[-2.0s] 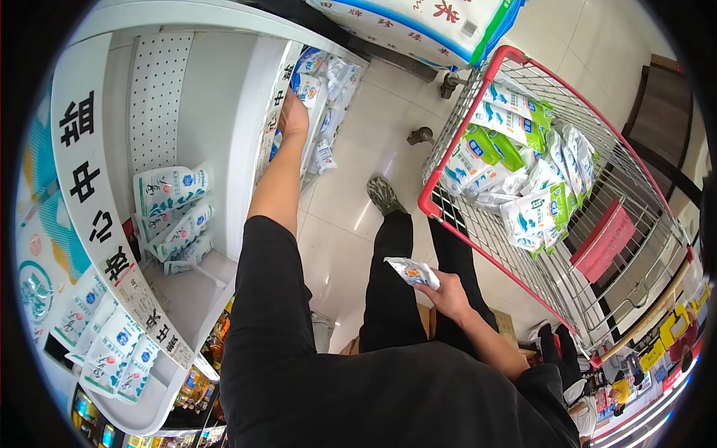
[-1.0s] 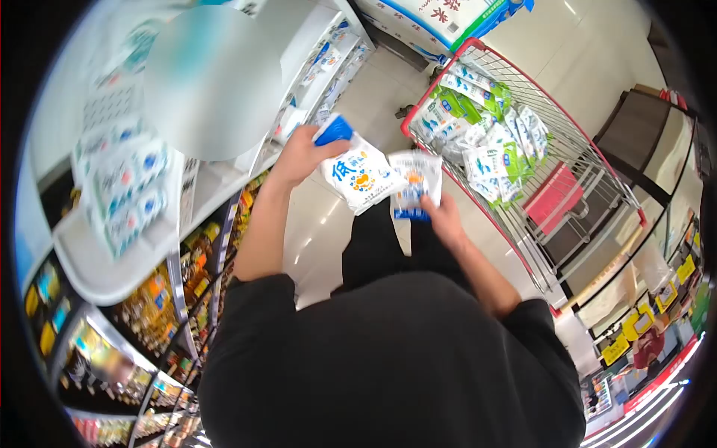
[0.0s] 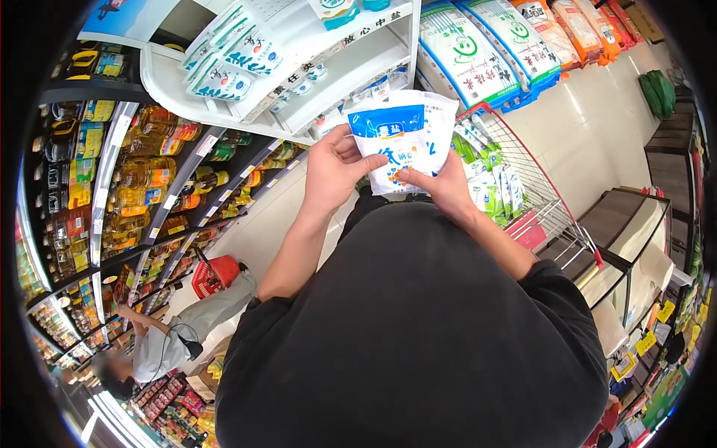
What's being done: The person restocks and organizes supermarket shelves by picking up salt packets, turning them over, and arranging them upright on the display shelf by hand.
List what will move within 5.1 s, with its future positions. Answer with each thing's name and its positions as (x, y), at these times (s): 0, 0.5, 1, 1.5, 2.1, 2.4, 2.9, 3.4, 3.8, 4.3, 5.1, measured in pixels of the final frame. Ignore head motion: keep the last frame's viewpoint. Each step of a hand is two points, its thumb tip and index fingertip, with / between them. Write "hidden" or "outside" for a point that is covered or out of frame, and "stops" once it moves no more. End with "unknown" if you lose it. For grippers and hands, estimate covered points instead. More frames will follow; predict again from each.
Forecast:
blue and white salt packet: (394, 148) (398, 152) (401, 149) (404, 142) (413, 146) (411, 153) (414, 147) (366, 147) (395, 147) (398, 148) (394, 157)
left hand: (384, 159)/(372, 126) (386, 157)/(376, 133) (389, 148)/(384, 136) (393, 139)/(389, 124) (404, 147)/(401, 135) (402, 145)/(395, 143) (423, 191)/(388, 126) (357, 179)/(378, 125) (398, 173)/(400, 139) (401, 177)/(405, 143) (397, 184)/(400, 151)
right hand: (400, 175)/(407, 143) (409, 169)/(413, 143) (419, 157)/(416, 141) (434, 144)/(424, 134) (431, 139)/(416, 136) (429, 143)/(414, 142) (441, 143)/(417, 144) (454, 139)/(435, 136) (426, 156)/(421, 144) (421, 160)/(418, 146) (416, 167)/(413, 154)

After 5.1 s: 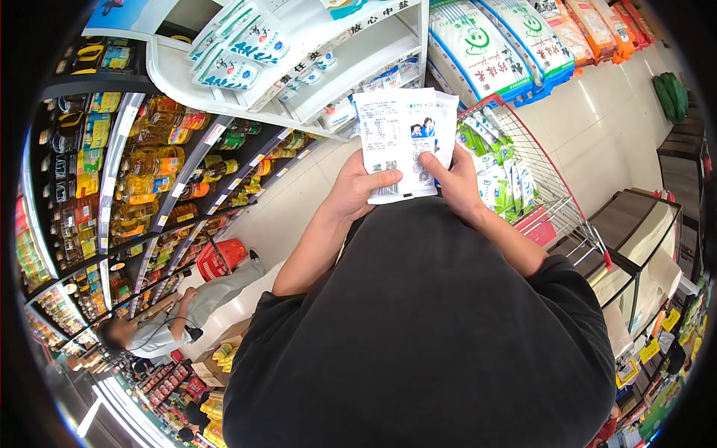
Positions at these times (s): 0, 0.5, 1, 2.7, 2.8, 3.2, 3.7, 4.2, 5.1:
blue and white salt packet: (398, 146) (402, 146) (404, 144) (397, 140) (398, 140) (399, 140) (398, 142) (408, 136) (399, 108)
blue and white salt packet: (445, 132) (451, 134) (454, 130) (443, 130) (444, 130) (446, 129) (440, 128) (443, 138) (450, 180)
right hand: (420, 156)/(419, 143) (423, 159)/(423, 142) (424, 159)/(423, 140) (426, 156)/(421, 137) (427, 156)/(422, 137) (427, 158)/(424, 138) (423, 150)/(425, 139) (428, 159)/(434, 150) (439, 182)/(443, 183)

